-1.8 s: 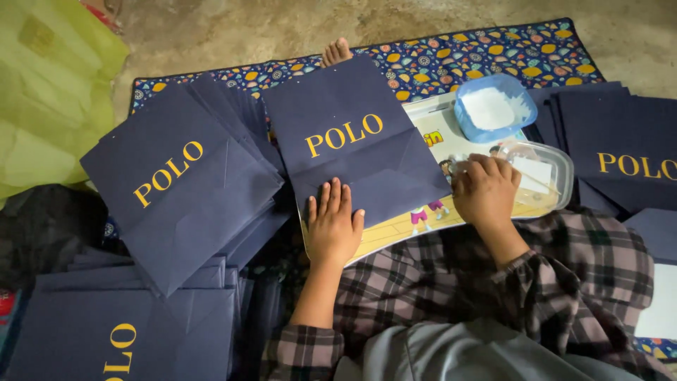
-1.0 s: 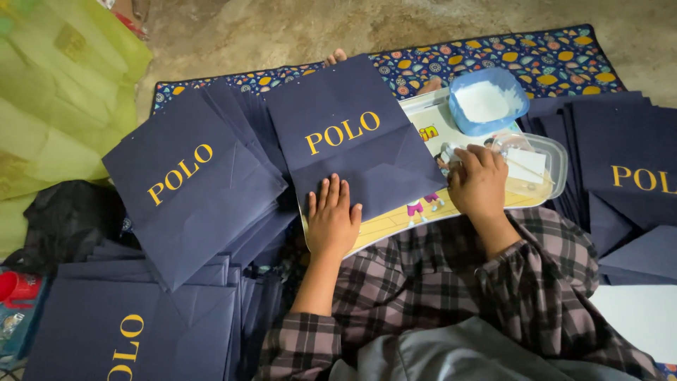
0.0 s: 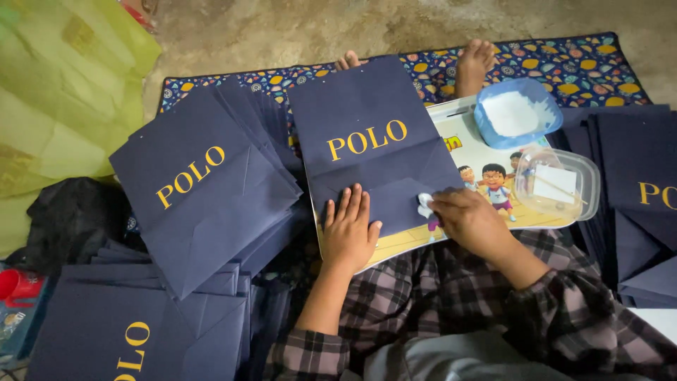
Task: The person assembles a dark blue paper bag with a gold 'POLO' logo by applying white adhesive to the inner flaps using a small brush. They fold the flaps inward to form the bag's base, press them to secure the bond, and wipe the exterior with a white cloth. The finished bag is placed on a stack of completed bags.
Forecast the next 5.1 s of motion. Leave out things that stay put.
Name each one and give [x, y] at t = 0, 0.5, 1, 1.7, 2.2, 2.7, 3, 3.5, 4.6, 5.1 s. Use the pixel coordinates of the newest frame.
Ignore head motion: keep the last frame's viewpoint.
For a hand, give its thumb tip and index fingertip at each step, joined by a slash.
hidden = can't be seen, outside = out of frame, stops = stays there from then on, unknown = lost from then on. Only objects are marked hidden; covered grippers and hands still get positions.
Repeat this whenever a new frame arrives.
dark blue POLO paper bag: [374, 148] [371, 144] [372, 144] [368, 143] [364, 146] [358, 148] [358, 149] [356, 145] [361, 146] [363, 147]
small white cloth: [426, 204] [398, 176] [428, 197] [382, 179] [329, 225] [329, 217] [331, 216] [338, 187] [311, 169] [342, 191]
left hand: [379, 224]/[366, 194] [372, 219]/[361, 189] [372, 221]/[352, 176] [308, 216]/[299, 175] [288, 219]/[291, 182] [283, 229]/[272, 186] [287, 228]/[274, 186] [295, 220]/[276, 184] [328, 213]/[297, 177] [335, 219]/[300, 178]
right hand: [440, 212]/[431, 209] [403, 206]/[403, 175] [435, 233]/[434, 199] [381, 217]/[388, 179] [334, 278]/[330, 228] [336, 258]/[333, 217] [342, 247]/[335, 215] [349, 209]/[342, 185] [316, 193]/[315, 168] [348, 217]/[348, 193]

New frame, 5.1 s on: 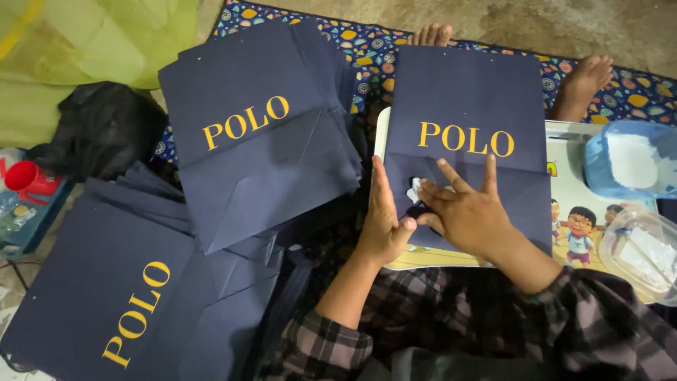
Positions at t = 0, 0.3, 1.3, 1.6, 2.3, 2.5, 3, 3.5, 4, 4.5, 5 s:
small white cloth: [416, 189] [386, 153] [404, 158] [515, 191] [500, 203] [497, 206] [511, 186] [501, 193] [501, 214] stops
left hand: [417, 226]/[379, 164] [418, 226]/[384, 163] [417, 215]/[376, 166] [437, 220]/[398, 166] [447, 237]/[438, 189] [444, 237]/[440, 193] stops
right hand: [416, 220]/[420, 192] [385, 180]/[388, 156] [417, 167]/[406, 157] [524, 207]/[520, 200] [494, 221]/[504, 205] [504, 216]/[504, 210] [519, 196]/[512, 198] [516, 206]/[500, 204] [504, 240]/[503, 227] [499, 239]/[507, 219] [499, 238]/[505, 219]

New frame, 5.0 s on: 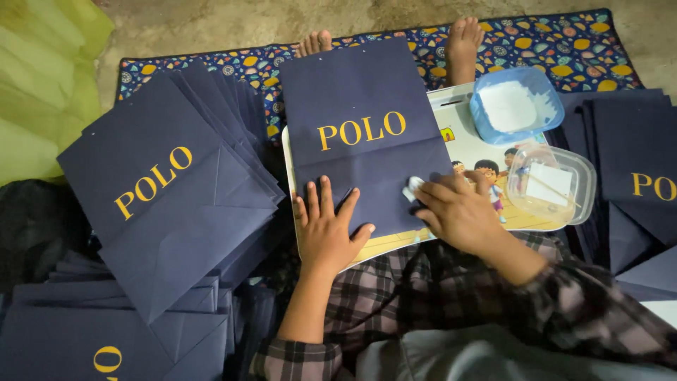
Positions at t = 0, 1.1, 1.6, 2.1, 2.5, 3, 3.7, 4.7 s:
small white cloth: [413, 188] [372, 184] [358, 187] [340, 203] [324, 225] [319, 235] [333, 220] [353, 197]
left hand: [370, 228]/[355, 190] [373, 234]/[330, 180] [373, 233]/[330, 180] [308, 211]/[290, 179] [298, 210]/[286, 180] [292, 212]/[283, 180] [303, 213]/[288, 180] [303, 214]/[284, 179]
right hand: [415, 215]/[418, 195] [377, 211]/[381, 189] [363, 210]/[364, 193] [354, 213]/[344, 209] [339, 236]/[335, 233] [330, 253]/[325, 247] [348, 233]/[342, 226] [366, 211]/[356, 200]

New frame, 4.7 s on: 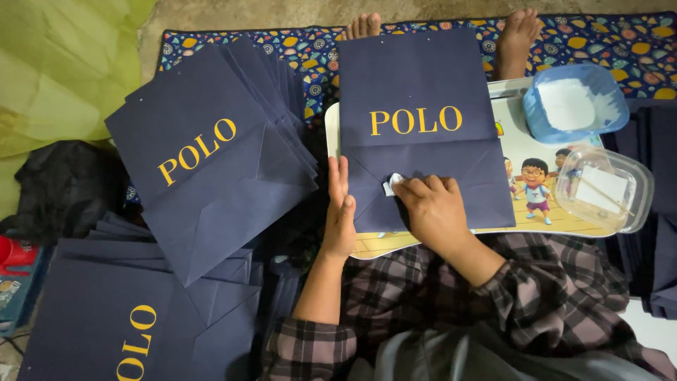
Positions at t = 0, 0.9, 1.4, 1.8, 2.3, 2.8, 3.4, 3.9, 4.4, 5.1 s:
dark blue POLO paper bag: [421, 130] [423, 128] [422, 130] [423, 129] [424, 129] [424, 129] [423, 130] [420, 135] [422, 150] [423, 162]
small white cloth: [394, 185] [404, 181] [408, 185] [425, 173] [397, 177] [423, 178] [442, 204] [454, 204] [524, 169] [537, 185]
left hand: [348, 197]/[330, 160] [352, 199]/[332, 161] [357, 197]/[337, 160] [359, 198]/[338, 160] [364, 197]/[345, 160] [373, 201]/[356, 162] [413, 218]/[397, 177] [411, 225]/[395, 185] [420, 242]/[398, 202] [418, 258]/[376, 203]
right hand: [406, 201]/[396, 189] [421, 198]/[410, 187] [420, 201]/[411, 191] [441, 188]/[430, 177] [406, 191]/[399, 181] [440, 190]/[429, 181] [460, 217]/[449, 213] [464, 214]/[457, 202] [540, 181]/[530, 173] [467, 263]/[474, 218]

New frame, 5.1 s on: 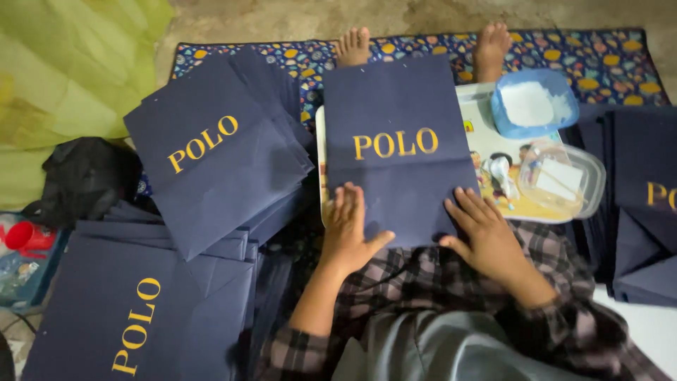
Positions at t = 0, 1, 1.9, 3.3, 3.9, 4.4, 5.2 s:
dark blue POLO paper bag: [399, 151] [401, 159] [401, 160] [298, 148] [209, 153] [213, 149] [221, 137]
small white cloth: [498, 171] [413, 120] [490, 141] [489, 151] stops
left hand: [393, 236]/[358, 188] [398, 232]/[383, 193] [394, 230]/[381, 191] [244, 273]/[215, 239] [236, 239]/[187, 224] [236, 234]/[189, 223] [470, 266]/[465, 215]
right hand: [440, 243]/[446, 202] [429, 141]/[421, 135] [494, 160]/[490, 140] [385, 196]/[382, 154] [303, 187]/[294, 163] [308, 180]/[296, 161] [477, 256]/[463, 222]

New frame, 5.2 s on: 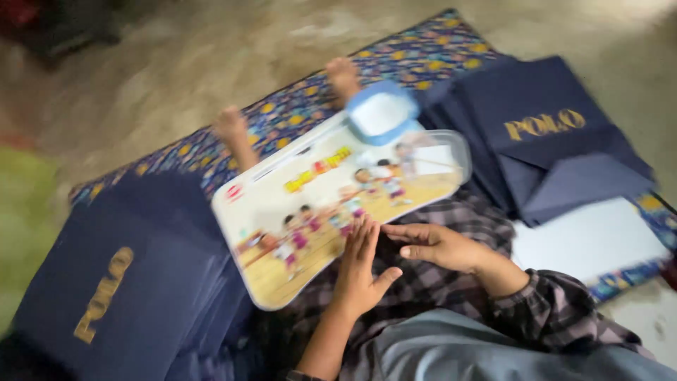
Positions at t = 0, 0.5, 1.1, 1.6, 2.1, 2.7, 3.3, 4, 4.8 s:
dark blue POLO paper bag: [555, 138] [555, 138] [580, 155] [581, 167] [585, 181] [617, 212] [334, 151] [322, 182] [318, 178]
left hand: [399, 268]/[376, 224] [488, 240]/[494, 218] [515, 208]/[503, 203] [533, 209]/[509, 202] [532, 214]/[519, 212] [547, 254]/[563, 207] [312, 262]/[266, 236] [314, 249]/[307, 245] [321, 229]/[290, 199]
right hand: [402, 255]/[383, 229] [535, 241]/[539, 213] [541, 230]/[542, 210] [527, 253]/[534, 223] [547, 239]/[552, 240] [621, 281]/[622, 273] [448, 195]/[455, 166] [368, 216]/[366, 188] [398, 222]/[390, 213]

